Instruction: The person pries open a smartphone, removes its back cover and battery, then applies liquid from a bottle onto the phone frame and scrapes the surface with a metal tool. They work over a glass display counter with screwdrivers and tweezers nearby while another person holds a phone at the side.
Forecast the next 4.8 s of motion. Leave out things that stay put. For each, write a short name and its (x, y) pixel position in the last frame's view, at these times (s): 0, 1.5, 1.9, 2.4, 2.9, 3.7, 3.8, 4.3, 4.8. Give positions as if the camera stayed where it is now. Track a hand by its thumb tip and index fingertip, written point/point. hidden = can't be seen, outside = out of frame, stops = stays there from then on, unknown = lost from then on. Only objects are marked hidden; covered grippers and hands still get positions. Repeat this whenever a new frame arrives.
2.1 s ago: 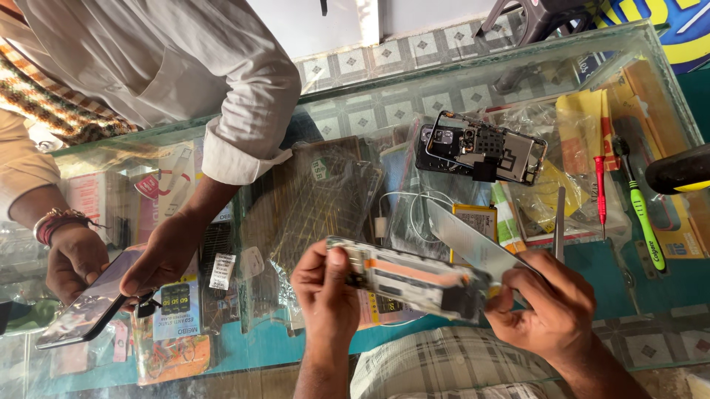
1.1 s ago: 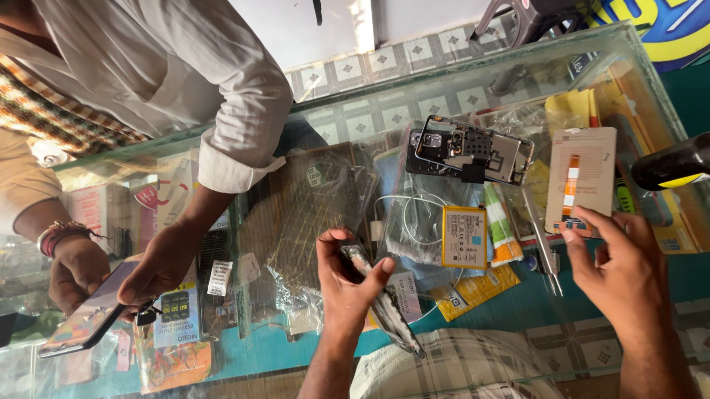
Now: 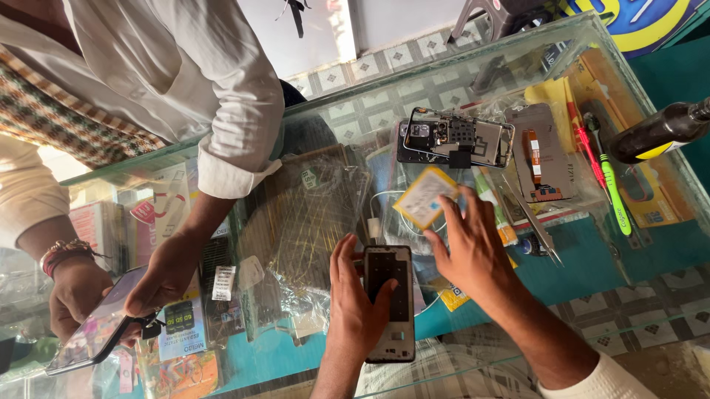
black phone mid-frame: (389, 304) (413, 289) (416, 291) (417, 292) (418, 291) (419, 291) (419, 290) (416, 278) (416, 276)
yellow-edged phone battery: (426, 197) (390, 184) stops
dark bottle with white and yellow label: (660, 133) (476, 247) (463, 239) (462, 239) (471, 240) (466, 239) (468, 239) (484, 237) (483, 235)
left hand: (390, 284)/(352, 238) (401, 259)/(392, 229) (404, 259)/(399, 230) (405, 261)/(401, 232) (407, 260)/(401, 231) (407, 259)/(402, 229) (408, 258)/(402, 229) (406, 256)/(399, 223) (407, 255)/(401, 222)
right hand: (427, 231)/(439, 193) (470, 271)/(477, 220) (462, 263)/(458, 217) (462, 263)/(458, 218) (469, 264)/(468, 216) (467, 264)/(465, 218) (466, 263)/(465, 218) (482, 261)/(483, 213) (481, 259)/(481, 212)

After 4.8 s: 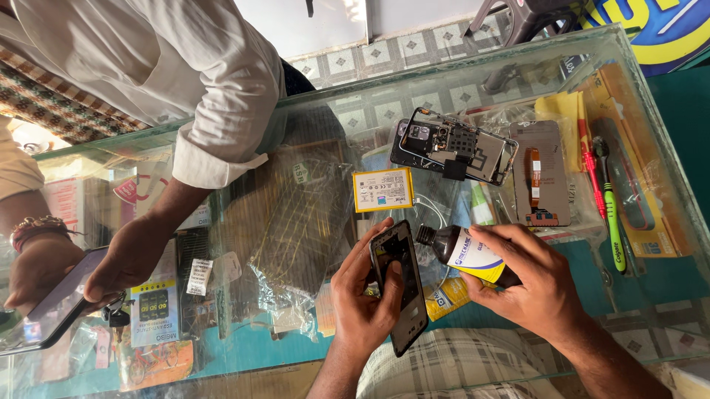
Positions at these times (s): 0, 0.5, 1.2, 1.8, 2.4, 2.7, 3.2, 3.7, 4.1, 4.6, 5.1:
black phone mid-frame: (399, 287) (397, 286) (385, 266) (373, 259) (373, 259) (372, 264) (374, 279) (385, 298) (392, 307) (400, 317) (406, 329)
dark bottle with white and yellow label: (472, 254) (473, 275) (485, 319) (476, 335) (478, 333) (486, 318) (496, 319) (497, 340) (495, 332) (495, 314) (498, 288)
left hand: (392, 265)/(389, 229) (390, 262)/(387, 229) (375, 250)/(357, 219) (359, 250)/(340, 227) (357, 249)/(351, 242) (354, 248)/(351, 246) (351, 246)/(352, 241) (368, 257)/(374, 249) (378, 264)/(384, 258) (392, 274)/(396, 265) (403, 286)/(408, 279)
right hand: (468, 275)/(473, 228) (473, 295)/(474, 248) (481, 342)/(484, 290) (474, 360)/(476, 310) (477, 357)/(477, 307) (489, 339)/(487, 292) (501, 343)/(501, 292) (507, 363)/(497, 311) (503, 353)/(495, 302) (500, 335)/(497, 285) (499, 308)/(503, 260)

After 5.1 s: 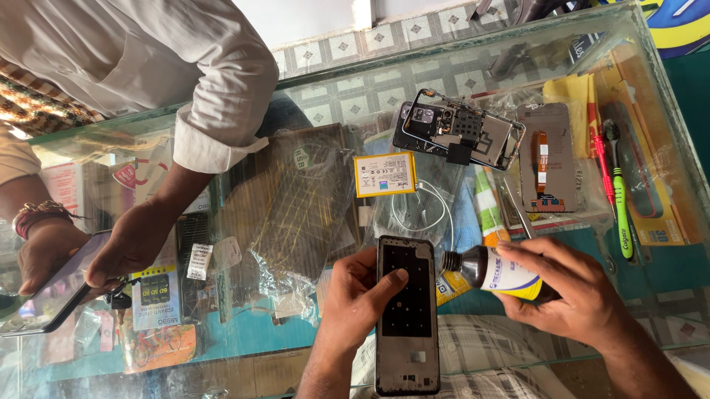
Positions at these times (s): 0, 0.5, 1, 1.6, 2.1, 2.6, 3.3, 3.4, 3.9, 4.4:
black phone mid-frame: (407, 315) (407, 314) (397, 287) (400, 293) (407, 290) (407, 290) (416, 289) stops
dark bottle with white and yellow label: (501, 274) (500, 257) (686, 180) (674, 183) stops
metal tweezers: (525, 222) (525, 222) (525, 222) (525, 222) (451, 205) (481, 250) (471, 249) stops
left hand: (405, 273)/(410, 266) (407, 274)/(413, 268) (386, 254)/(377, 225) (392, 254)/(389, 229) (397, 253)/(394, 235) (398, 251)/(393, 230) (407, 251)/(406, 240) stops
right hand: (501, 295)/(507, 247) (494, 284)/(501, 231) (661, 194)/(681, 187) (542, 243)/(566, 238) (469, 236)/(480, 220) (436, 248)/(451, 232) (433, 242)/(432, 232) stops

